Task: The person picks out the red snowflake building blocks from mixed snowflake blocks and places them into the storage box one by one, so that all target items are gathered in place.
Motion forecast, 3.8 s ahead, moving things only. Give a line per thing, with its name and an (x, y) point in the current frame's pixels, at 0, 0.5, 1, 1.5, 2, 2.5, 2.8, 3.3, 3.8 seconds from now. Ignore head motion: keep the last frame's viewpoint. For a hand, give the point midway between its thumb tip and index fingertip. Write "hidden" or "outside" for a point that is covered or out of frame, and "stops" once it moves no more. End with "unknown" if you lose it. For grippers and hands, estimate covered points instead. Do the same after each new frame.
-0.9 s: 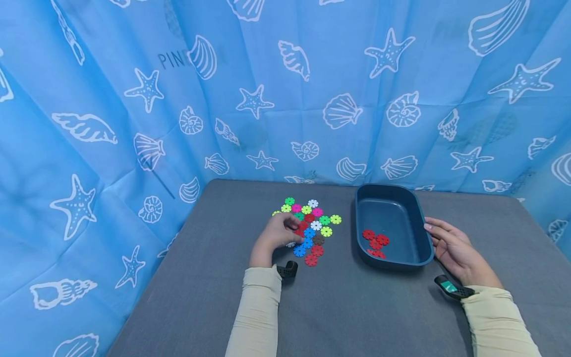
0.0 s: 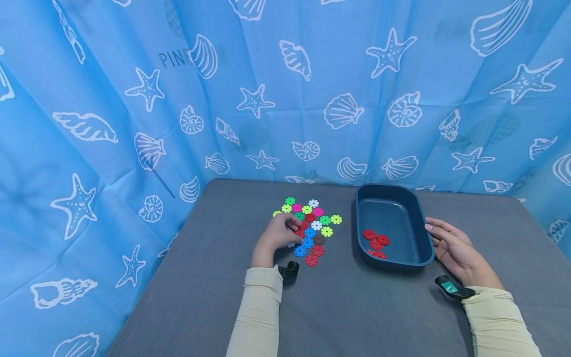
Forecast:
red snowflake block: (300, 234) (300, 234) (299, 234) (298, 232) (299, 229) (302, 228) (305, 228) (308, 226) (310, 226)
left hand: (308, 233) (308, 234) (308, 234) (308, 233) (309, 231) (313, 229) (316, 230) (319, 229) (321, 227)

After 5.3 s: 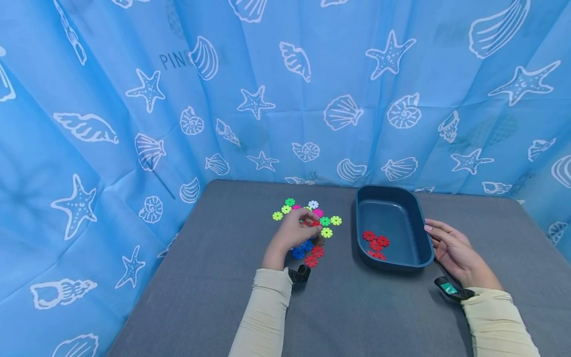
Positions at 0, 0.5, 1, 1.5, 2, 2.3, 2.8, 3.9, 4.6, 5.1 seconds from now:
red snowflake block: (315, 223) (318, 222) (321, 220) (326, 221) (332, 222) (337, 223) (344, 226) (357, 232) (367, 245) (367, 245)
left hand: (326, 226) (328, 223) (332, 221) (337, 222) (343, 224) (347, 224) (354, 225) (366, 230) (369, 232) (360, 227)

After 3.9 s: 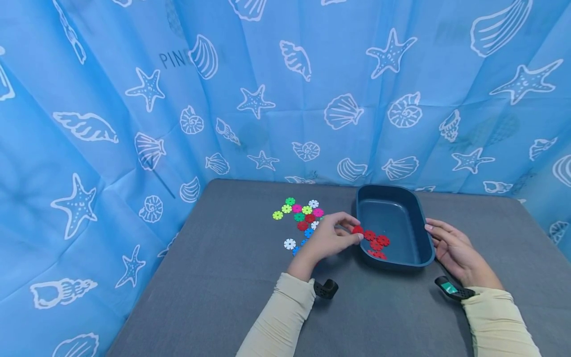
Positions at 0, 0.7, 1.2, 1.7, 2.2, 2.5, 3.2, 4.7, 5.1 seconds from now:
red snowflake block: (357, 231) (367, 245) stops
left hand: (367, 230) (369, 231) (361, 226) (354, 222) (354, 223) (354, 223) (341, 219) (311, 218) (311, 222)

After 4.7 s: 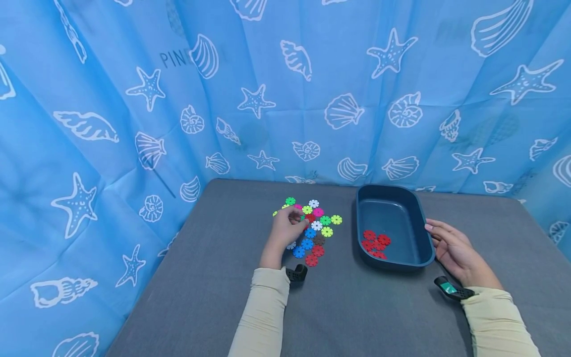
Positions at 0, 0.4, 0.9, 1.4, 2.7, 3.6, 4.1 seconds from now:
red snowflake block: (303, 225) (303, 225) (302, 224) (301, 224) (303, 226) (324, 219) (347, 224)
left hand: (311, 218) (311, 222) (312, 224) (310, 225) (314, 228) (334, 220) (356, 222)

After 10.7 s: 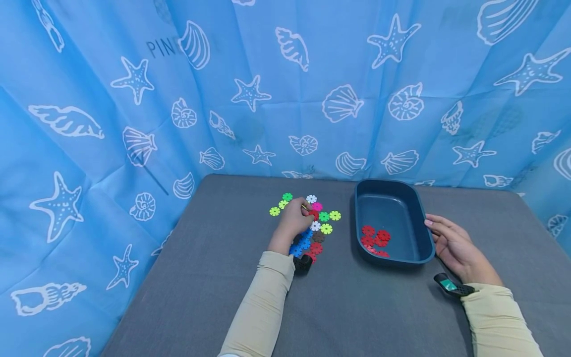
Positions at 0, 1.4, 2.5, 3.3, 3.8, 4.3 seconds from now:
red snowflake block: (313, 214) (316, 214) (321, 211) (326, 211) (331, 212) (334, 212)
left hand: (318, 213) (320, 214) (326, 212) (331, 211) (335, 211) (338, 211)

